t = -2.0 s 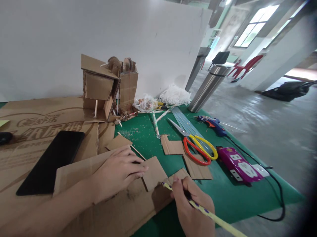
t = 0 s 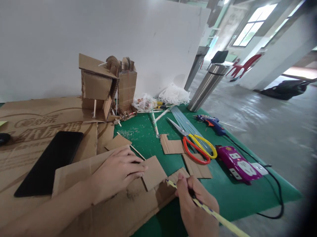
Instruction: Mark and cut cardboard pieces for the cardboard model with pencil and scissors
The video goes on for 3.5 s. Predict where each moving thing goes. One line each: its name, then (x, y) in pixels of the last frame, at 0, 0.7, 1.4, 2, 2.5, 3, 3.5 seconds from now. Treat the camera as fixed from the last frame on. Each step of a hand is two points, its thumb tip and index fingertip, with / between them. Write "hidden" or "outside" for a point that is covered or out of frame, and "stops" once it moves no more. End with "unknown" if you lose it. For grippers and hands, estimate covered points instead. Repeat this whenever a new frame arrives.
yellow patterned pencil: (208, 210) (194, 214) (186, 216) (191, 215) (207, 213) (226, 197) (170, 144)
large notched cardboard sheet: (118, 200) (118, 200) (118, 200) (118, 200) (118, 200) (118, 200) (122, 194)
small rectangular cardboard piece: (153, 172) (153, 172) (154, 172) (154, 172) (153, 173) (142, 152) (142, 145)
left hand: (143, 172)/(149, 171) (143, 173)/(149, 172) (143, 172)/(149, 171) (143, 172)/(149, 171) (143, 172)/(149, 172) (134, 156)/(135, 145) (135, 161)/(135, 158)
right hand: (178, 176)/(185, 201) (168, 182)/(180, 207) (160, 190)/(172, 213) (164, 185)/(177, 212) (186, 177)/(187, 203) (186, 168)/(187, 164) (174, 126)/(166, 125)

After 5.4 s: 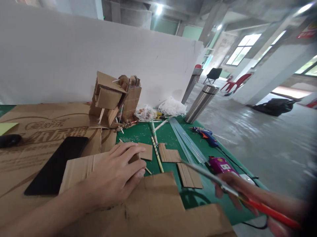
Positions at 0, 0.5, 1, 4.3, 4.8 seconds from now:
large notched cardboard sheet: (139, 204) (136, 212) (133, 200) (161, 157) (161, 158)
left hand: (139, 168)/(142, 172) (144, 179)/(145, 183) (150, 201)/(159, 178) (148, 177)/(146, 155) (148, 176)/(146, 152)

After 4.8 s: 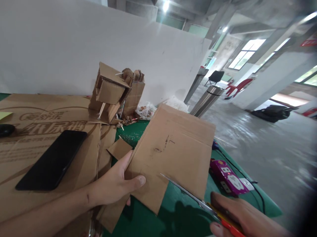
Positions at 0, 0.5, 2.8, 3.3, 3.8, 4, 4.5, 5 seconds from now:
red and yellow handled scissors: hidden (212, 210) hidden (207, 209) (207, 207) (208, 207) (206, 206) (205, 206)

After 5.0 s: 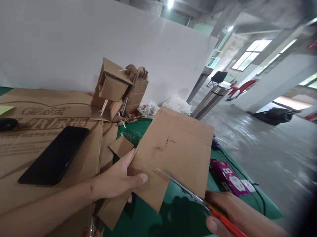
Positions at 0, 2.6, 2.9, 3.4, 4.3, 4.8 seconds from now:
red and yellow handled scissors: (207, 206) (204, 203) (204, 203) (204, 203) (200, 202) (200, 201)
right hand: (205, 220)/(204, 219) (194, 221)/(203, 218) (194, 225)/(208, 220) (193, 222)/(207, 218) (194, 214)/(199, 215) (190, 219)/(205, 219)

